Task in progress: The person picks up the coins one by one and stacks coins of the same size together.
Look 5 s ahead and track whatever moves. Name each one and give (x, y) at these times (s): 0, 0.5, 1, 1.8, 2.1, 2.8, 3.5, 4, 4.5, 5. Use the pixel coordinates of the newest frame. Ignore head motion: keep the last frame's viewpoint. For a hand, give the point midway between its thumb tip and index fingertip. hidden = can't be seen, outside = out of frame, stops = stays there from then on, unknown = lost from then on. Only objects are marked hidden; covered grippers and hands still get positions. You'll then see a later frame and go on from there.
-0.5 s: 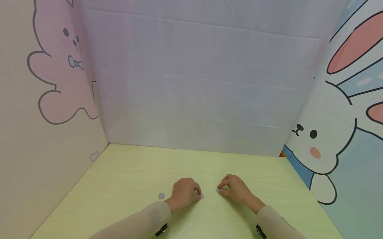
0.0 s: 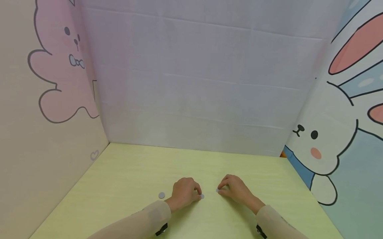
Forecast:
small silver coin: (218, 191) (217, 191) (215, 192) (205, 195) (203, 196) stops
right hand: (217, 191) (217, 191) (215, 192) (206, 196) (204, 197) stops

